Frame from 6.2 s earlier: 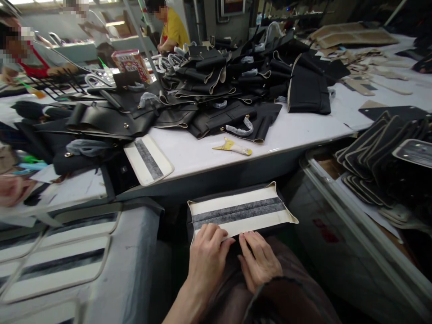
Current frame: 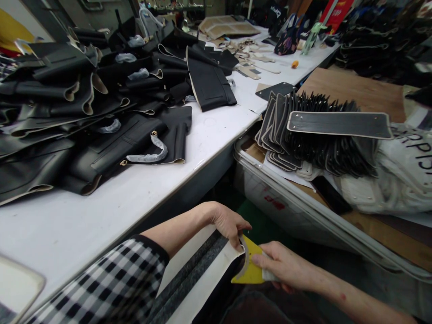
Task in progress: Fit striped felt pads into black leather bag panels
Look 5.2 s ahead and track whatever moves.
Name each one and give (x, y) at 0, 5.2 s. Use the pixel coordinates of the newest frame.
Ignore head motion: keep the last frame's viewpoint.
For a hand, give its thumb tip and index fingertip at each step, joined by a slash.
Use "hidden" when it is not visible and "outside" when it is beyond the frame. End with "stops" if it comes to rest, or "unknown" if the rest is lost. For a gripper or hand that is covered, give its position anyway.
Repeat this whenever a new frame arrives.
black leather bag with striped felt pad: (192, 274) (182, 291)
left hand: (235, 254)/(251, 228) (209, 234)/(205, 204)

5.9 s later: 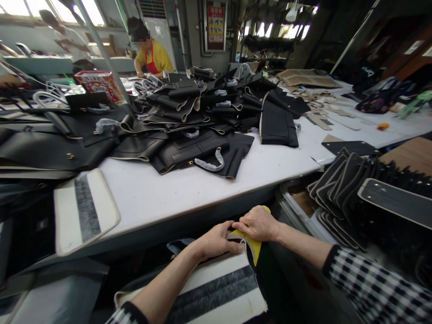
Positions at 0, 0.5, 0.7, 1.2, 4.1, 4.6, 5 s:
yellow scraper tool: (254, 239) (253, 241) (253, 243) (254, 248) (141, 271) (126, 279) (126, 281)
left hand: (245, 252)/(243, 230) (243, 250)/(248, 241) (243, 251)/(250, 240) (241, 251)/(253, 239) unknown
right hand: (234, 225)/(247, 230) (234, 226)/(247, 231) (235, 226)/(246, 233) (237, 231)/(245, 235) (110, 273)/(146, 261) (83, 295)/(126, 268) (80, 305)/(124, 273)

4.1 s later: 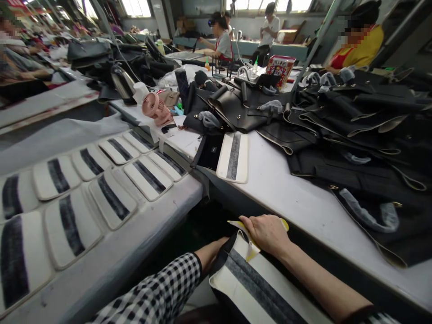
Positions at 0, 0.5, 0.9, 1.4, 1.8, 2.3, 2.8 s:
black leather bag with striped felt pad: hidden hidden hidden (255, 280) (256, 281) (257, 285) (263, 294)
yellow scraper tool: (253, 236) (245, 231) (246, 232) (247, 234) (249, 236) (252, 238) (252, 254)
right hand: (242, 217)/(253, 231) (227, 214)/(242, 221) (225, 218)/(240, 223) (226, 219)/(240, 223) (227, 221)/(241, 224) (228, 222)/(243, 227) (232, 229)/(246, 239)

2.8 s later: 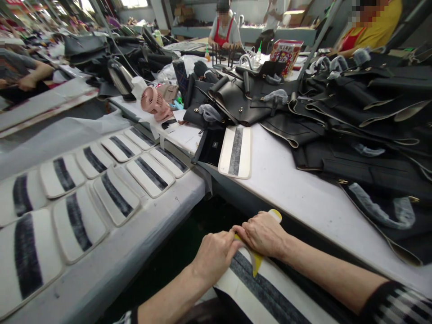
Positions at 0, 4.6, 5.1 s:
black leather bag with striped felt pad: (267, 293) outside outside
yellow scraper tool: (256, 252) (213, 302) (219, 299)
left hand: (240, 241)/(237, 242) (251, 238)/(260, 239) (251, 237)/(260, 237)
right hand: (235, 227)/(249, 236) (206, 275)/(192, 285) (213, 282)/(192, 292)

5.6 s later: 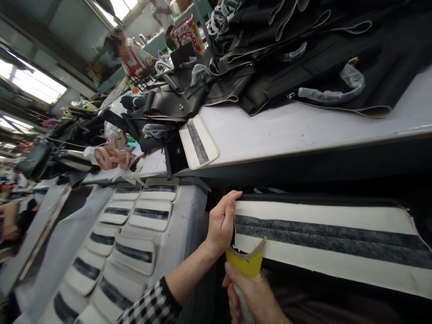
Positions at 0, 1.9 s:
black leather bag with striped felt pad: (324, 238) (289, 242)
yellow scraper tool: (245, 266) (291, 128)
left hand: (232, 201)/(243, 195) (225, 257)/(222, 219)
right hand: (228, 261)/(223, 285) (284, 134)/(295, 117)

